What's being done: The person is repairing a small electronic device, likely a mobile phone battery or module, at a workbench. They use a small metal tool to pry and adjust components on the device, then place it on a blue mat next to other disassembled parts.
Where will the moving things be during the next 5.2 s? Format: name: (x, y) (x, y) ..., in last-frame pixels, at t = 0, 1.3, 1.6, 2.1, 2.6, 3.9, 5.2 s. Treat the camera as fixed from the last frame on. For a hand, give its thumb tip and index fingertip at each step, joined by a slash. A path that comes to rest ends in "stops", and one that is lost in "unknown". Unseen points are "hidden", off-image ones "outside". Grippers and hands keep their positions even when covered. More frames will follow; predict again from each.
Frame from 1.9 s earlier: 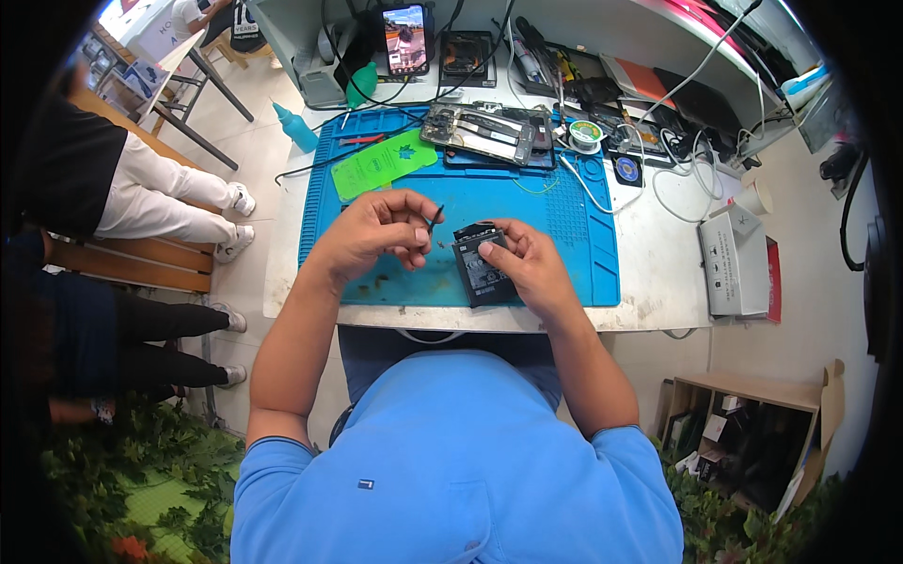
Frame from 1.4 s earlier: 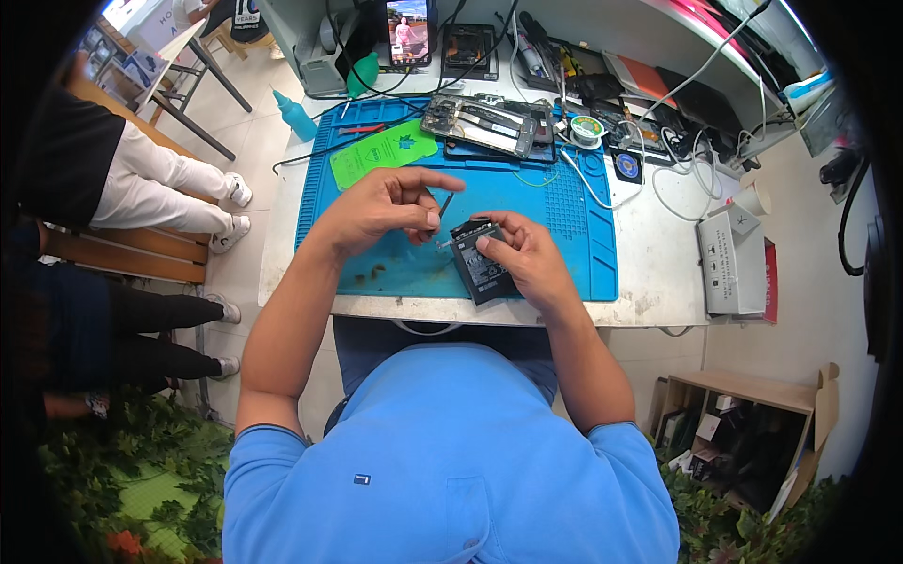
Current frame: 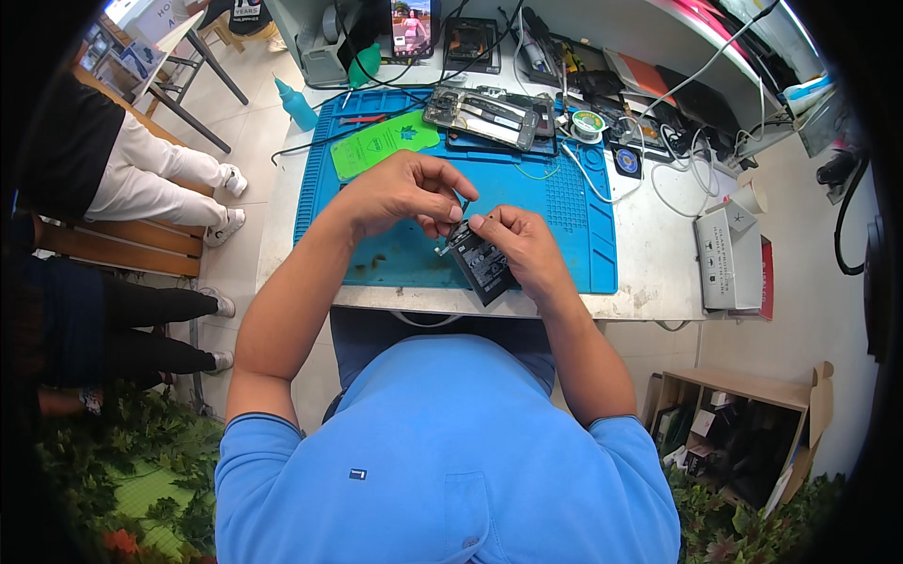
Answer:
black phone battery: (483, 264) (479, 256) (471, 233) (457, 237) (459, 232) (478, 217) (521, 232)
thin black strip: (463, 209) (442, 207) (424, 223) hidden hidden hidden (461, 214)
left hand: (459, 212)/(471, 197) (439, 210)/(454, 189) (419, 210)/(436, 167) (456, 243)/(455, 229) (458, 232)/(456, 207) (462, 201)/(461, 195) (428, 203)/(427, 190)
right hand: (474, 218)/(479, 239) (476, 229)/(471, 229) (488, 217)/(483, 214) (491, 209)/(481, 214) (489, 218)/(470, 225) (475, 189)/(467, 199) (525, 207)/(515, 206)

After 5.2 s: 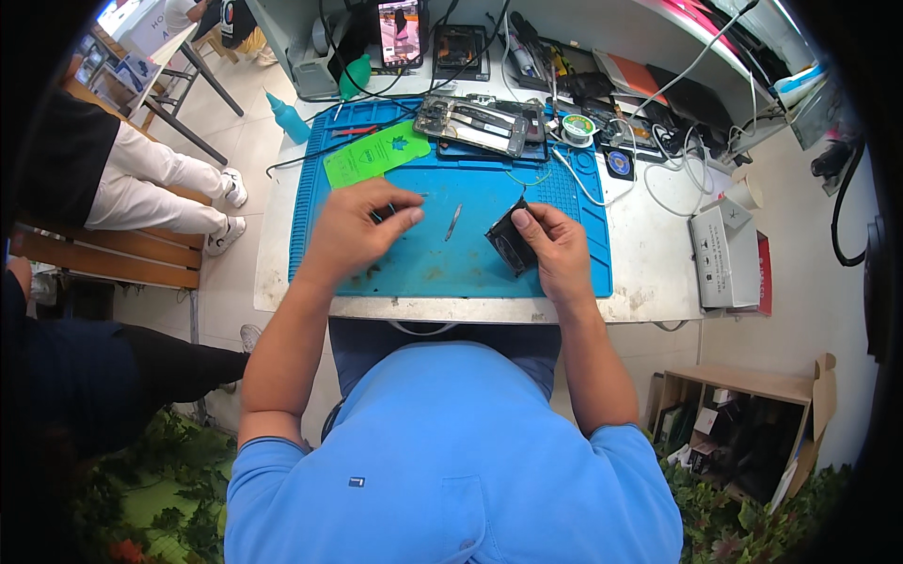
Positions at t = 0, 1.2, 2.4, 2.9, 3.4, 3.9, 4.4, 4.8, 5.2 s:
black phone battery: (514, 238) (503, 233) (519, 243) (504, 243) stops
thin black strip: (453, 223) hidden (463, 205) (476, 215) (474, 220) (463, 209) (473, 203) stops
left hand: (420, 213)/(419, 200) (477, 215)/(468, 206) (455, 218)/(447, 212) (470, 223)/(479, 204) (467, 229)/(474, 215) (462, 219)/(465, 209) (467, 214)/(472, 193) (468, 210)/(473, 193) (469, 218)/(474, 196)
right hand: (517, 214)/(507, 212) (516, 236)/(484, 196) (518, 228)/(505, 221) (502, 231)/(487, 223) (493, 238)/(479, 231) (493, 238)/(480, 233) (496, 233)/(480, 229) stops

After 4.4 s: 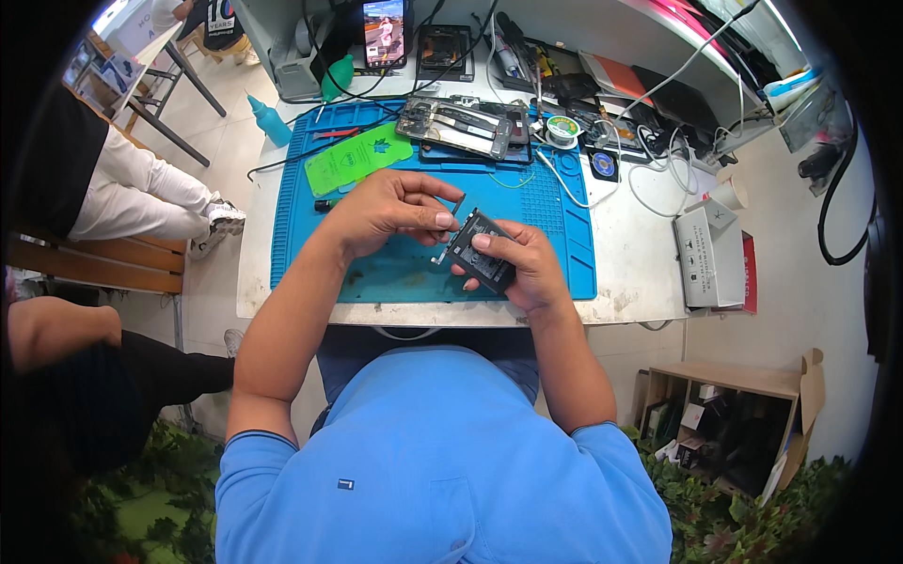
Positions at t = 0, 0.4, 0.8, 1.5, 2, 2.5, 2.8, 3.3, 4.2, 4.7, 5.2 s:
thin black strip: (456, 207) (452, 212) (454, 213) (455, 213) (458, 219) (458, 225) (458, 227) (457, 227) hidden hidden hidden
left hand: (450, 219)/(455, 197) (451, 215)/(456, 197) (452, 223)/(457, 200) (453, 224)/(460, 199) (455, 232)/(464, 206) (453, 234)/(462, 209) (454, 237)/(460, 208) (454, 237)/(455, 217) (453, 230)/(463, 217) stops

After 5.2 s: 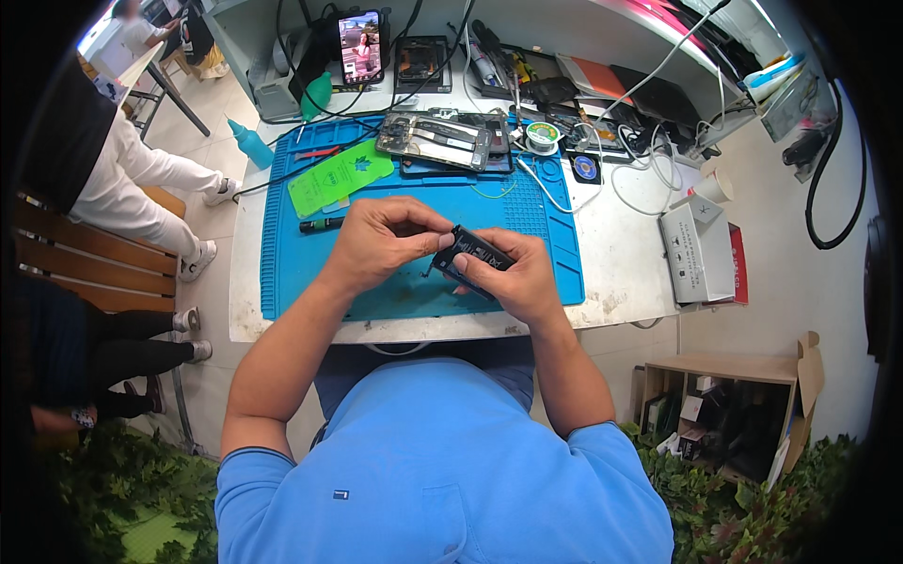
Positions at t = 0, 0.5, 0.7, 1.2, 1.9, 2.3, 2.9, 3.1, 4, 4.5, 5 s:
black phone battery: (474, 261) (476, 264) (480, 258) (478, 256) (474, 247) (478, 252) (468, 263) (467, 265) (453, 288) (434, 354) (434, 364)
left hand: (444, 244)/(448, 227) (447, 247)/(453, 231) (443, 245)/(451, 227) (444, 245)/(448, 231) (433, 218)/(445, 209) (439, 231)/(451, 229) (447, 241)/(438, 241) (450, 243)/(442, 243) (440, 267)/(441, 250) (420, 326)/(423, 311) (416, 336)/(424, 327)
right hand: (458, 259)/(452, 245) (461, 262)/(455, 247) (467, 253)/(459, 241) (469, 248)/(458, 234) (470, 243)/(481, 186) (479, 251)/(479, 187) (468, 243)/(460, 223) (466, 237)/(460, 233) (465, 258)/(460, 249) (451, 326)/(443, 315) (456, 342)/(447, 329)

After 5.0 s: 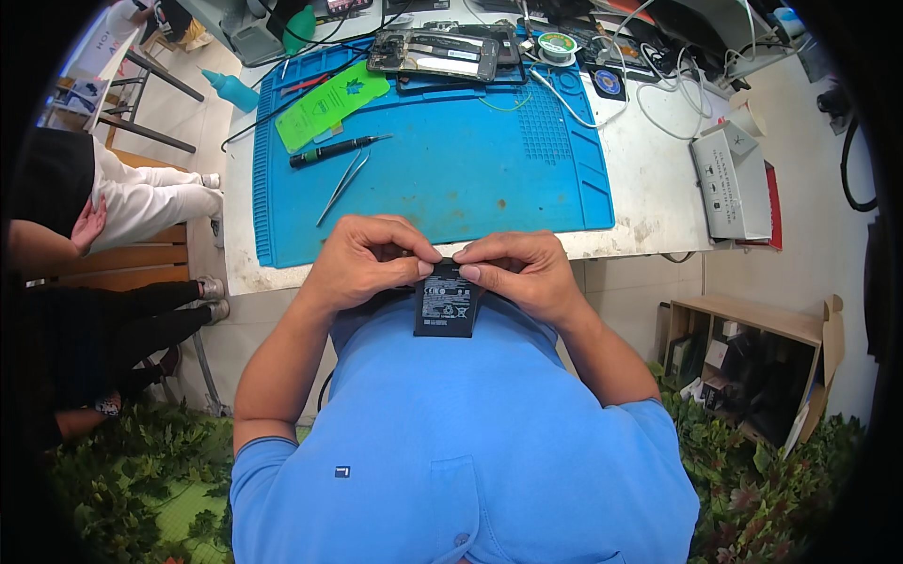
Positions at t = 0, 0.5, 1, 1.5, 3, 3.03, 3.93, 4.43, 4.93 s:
left hand: (424, 268)/(433, 256) (422, 275)/(430, 265) (417, 272)/(428, 267) (411, 271)/(424, 267) (431, 274)/(435, 256) (429, 273)/(434, 256) (429, 285)/(428, 274) (437, 281)/(442, 272) (427, 283)/(443, 271)
right hand: (470, 272)/(459, 258) (477, 275)/(464, 270) (476, 277)/(463, 273) (468, 238)/(460, 255) (457, 276)/(453, 277) (459, 277)/(453, 277) (455, 277)/(451, 276) (458, 277)/(455, 275) (463, 285)/(459, 282)

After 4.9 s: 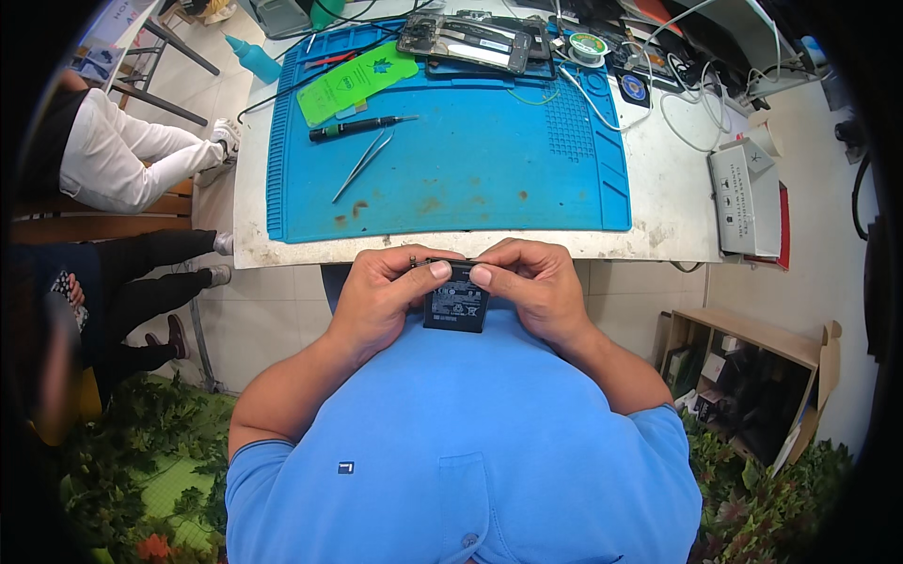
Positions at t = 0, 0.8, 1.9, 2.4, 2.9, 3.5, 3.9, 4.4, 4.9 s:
black phone battery: (457, 296) (462, 269) (451, 237) (458, 219) (455, 219) (464, 221) (462, 219) (467, 214) (469, 217)
left hand: (444, 268)/(460, 258) (446, 258)/(449, 239) (437, 207)/(457, 200) (438, 198)/(445, 186) (451, 195)/(449, 173) (467, 198)/(470, 180) (467, 197)/(470, 178) (476, 196)/(476, 177) (482, 203)/(480, 183)
right hand: (480, 274)/(475, 270) (480, 241)/(473, 233) (477, 245)/(472, 210) (491, 219)/(486, 200) (491, 196)/(484, 196) (493, 204)/(490, 203) (492, 201)/(489, 201) (492, 213)/(489, 206) (499, 213)/(495, 213)

